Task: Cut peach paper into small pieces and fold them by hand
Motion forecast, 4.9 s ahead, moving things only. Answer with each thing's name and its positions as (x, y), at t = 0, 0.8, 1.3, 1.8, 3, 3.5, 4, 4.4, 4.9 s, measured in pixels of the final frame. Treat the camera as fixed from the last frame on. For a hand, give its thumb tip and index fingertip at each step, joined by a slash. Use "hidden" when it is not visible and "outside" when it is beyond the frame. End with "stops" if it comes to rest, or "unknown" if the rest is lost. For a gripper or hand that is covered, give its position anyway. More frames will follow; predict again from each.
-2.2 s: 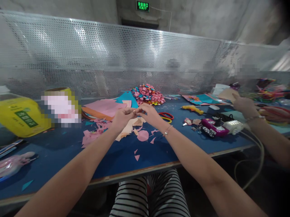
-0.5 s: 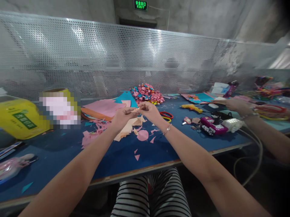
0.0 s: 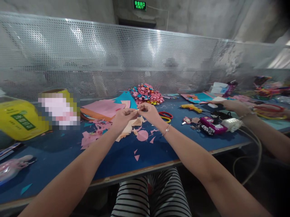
left hand: (139, 112)/(139, 112) (135, 108)/(135, 110) (135, 113)/(132, 112) (138, 116)/(135, 112) (128, 119)/(129, 120) (129, 121)/(131, 123) (128, 118)/(130, 116) (129, 119)/(128, 117) (126, 118)/(129, 115)
right hand: (138, 112)/(138, 109) (138, 111)/(137, 111) (139, 112)/(136, 112) (136, 114)/(137, 115) (146, 117)/(140, 116) (144, 120)/(140, 121) unknown

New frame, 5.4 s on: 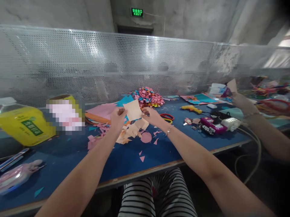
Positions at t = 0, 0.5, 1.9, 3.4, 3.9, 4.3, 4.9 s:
peach paper square: (133, 110) (140, 104) (143, 115) (136, 118) (142, 118) (139, 112) (138, 117)
left hand: (127, 111)/(126, 110) (136, 122)/(134, 120) (130, 126)/(131, 128) (134, 113)/(130, 113) (142, 122)/(139, 117) (141, 117)/(138, 116) (135, 113)/(133, 114)
right hand: (142, 116)/(142, 111) (147, 111)/(146, 109) (147, 114)/(143, 112) (141, 116)/(140, 115) (144, 112)/(144, 107) (142, 113)/(141, 110) (143, 114)/(136, 110)

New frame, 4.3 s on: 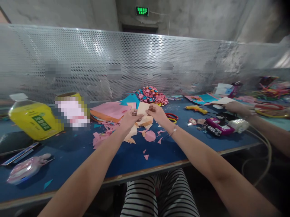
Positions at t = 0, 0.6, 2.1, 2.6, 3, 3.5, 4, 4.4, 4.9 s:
peach paper square: (143, 110) (142, 115) (143, 117) (145, 117) (145, 118) (145, 119) (144, 117) (143, 116) (142, 115)
left hand: (145, 115)/(142, 114) (139, 111)/(137, 112) (143, 115)/(144, 113) (143, 114)/(144, 114) (145, 115)/(145, 113) (144, 116)/(145, 115) (142, 115)/(144, 114) (141, 114)/(143, 112) (141, 112)/(140, 111)

